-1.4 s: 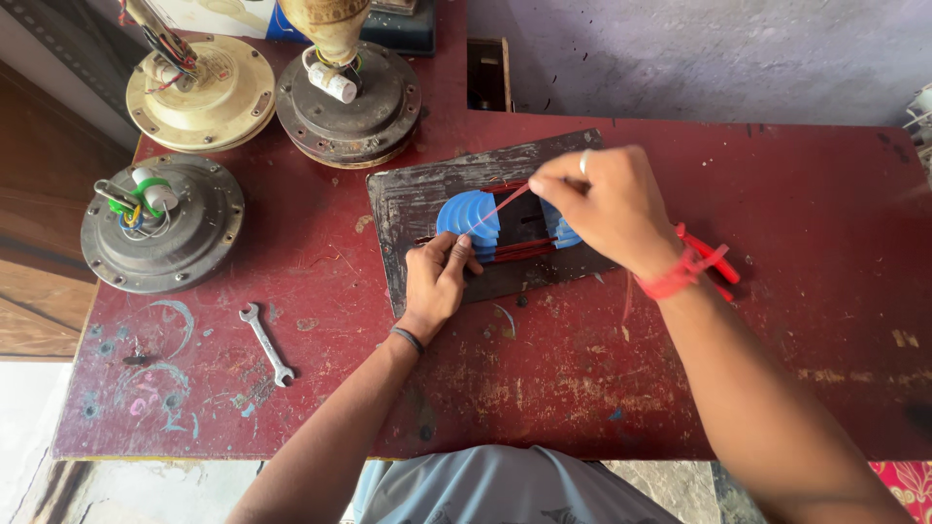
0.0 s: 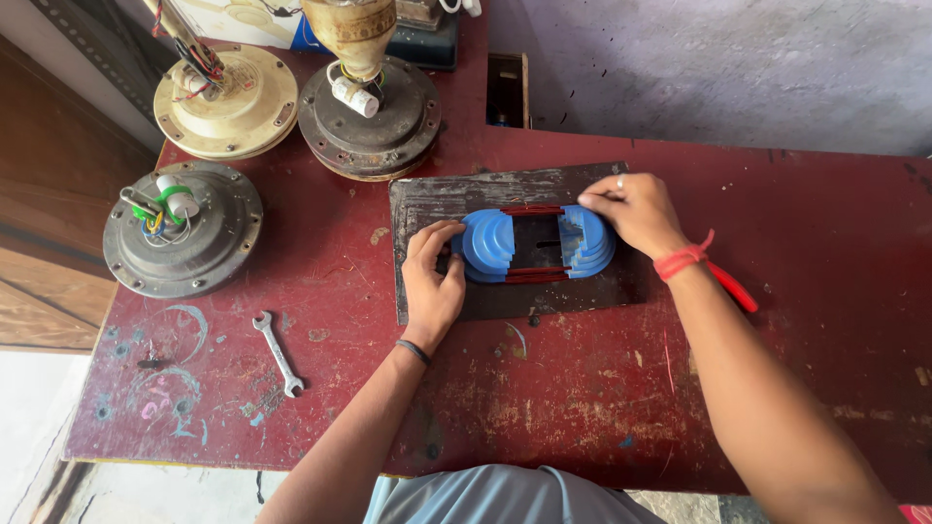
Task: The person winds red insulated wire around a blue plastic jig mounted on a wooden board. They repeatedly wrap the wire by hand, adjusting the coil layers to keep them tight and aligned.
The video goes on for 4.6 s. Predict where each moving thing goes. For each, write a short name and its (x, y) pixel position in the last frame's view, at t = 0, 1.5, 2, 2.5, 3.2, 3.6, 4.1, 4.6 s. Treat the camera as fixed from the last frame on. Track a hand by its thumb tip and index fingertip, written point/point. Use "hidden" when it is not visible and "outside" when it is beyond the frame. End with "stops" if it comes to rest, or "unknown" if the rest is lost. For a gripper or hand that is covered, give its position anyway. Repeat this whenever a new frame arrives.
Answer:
red insulated wire: (561, 207) (514, 278) (490, 297) (521, 308) (508, 202) (491, 195) (555, 212) (606, 264)
left hand: (453, 259)/(461, 226) (491, 279)/(471, 242) (493, 317)/(499, 293) (505, 291)/(495, 288) (465, 265)/(453, 273) (455, 255)/(445, 263) stops
right hand: (584, 200)/(585, 196) (482, 322)/(489, 290) (497, 319)/(484, 305) (588, 379)/(559, 375) (540, 181)/(541, 171) (499, 158)/(508, 149) (568, 200)/(567, 194) (606, 256)/(613, 236)

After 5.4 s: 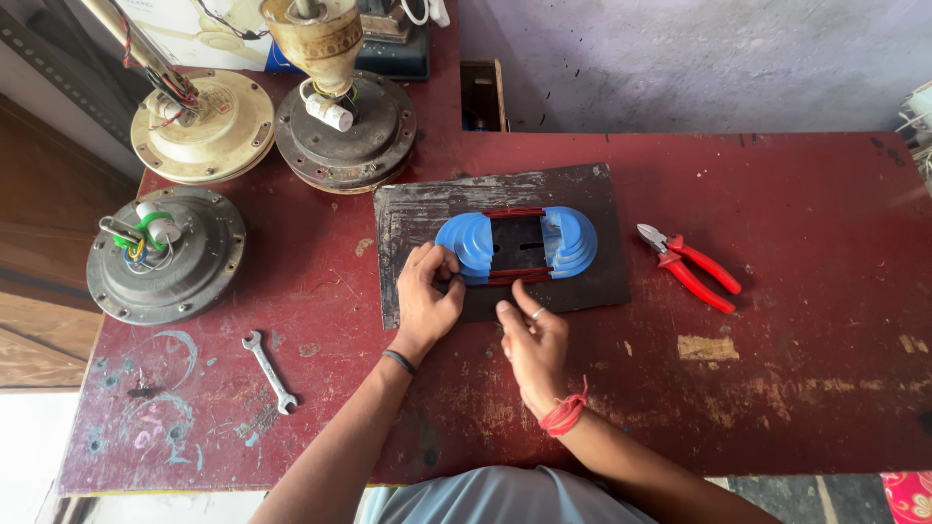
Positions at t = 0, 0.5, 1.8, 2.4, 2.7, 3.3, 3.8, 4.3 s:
red insulated wire: (502, 281) (474, 289) (465, 207) (501, 204) (490, 176) (499, 192) (567, 210) (589, 260)
left hand: (454, 281)/(447, 274) (449, 293)/(482, 272) (454, 260)/(454, 278) (441, 250)/(435, 272) (438, 252)/(431, 271) (434, 243)/(430, 267) (438, 247)/(430, 276) (440, 246)/(428, 257)
right hand: (502, 308)/(515, 279) (457, 326)/(464, 292) (480, 178)/(484, 173) (510, 197)/(528, 195) (524, 139)/(525, 152) (512, 171)/(521, 166) (579, 209)/(575, 208) (592, 253)/(595, 244)

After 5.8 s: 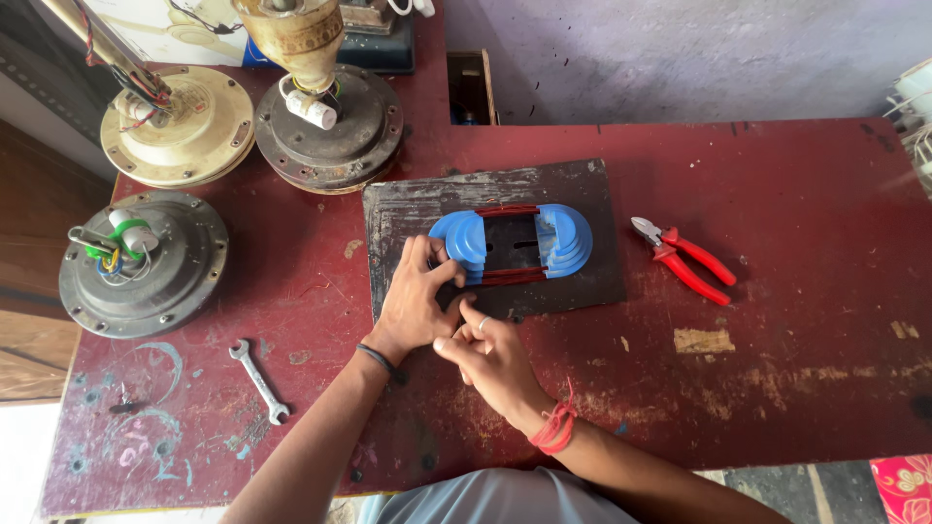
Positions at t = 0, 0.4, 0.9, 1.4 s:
red insulated wire: (466, 293) (460, 294) (491, 299) (482, 190)
left hand: (470, 302)/(457, 282) (480, 289)/(452, 285) (450, 277)/(429, 275) (430, 257)/(410, 263)
right hand: (438, 343)/(446, 330) (425, 361)/(451, 295) (531, 320)/(522, 334) (515, 156)/(518, 147)

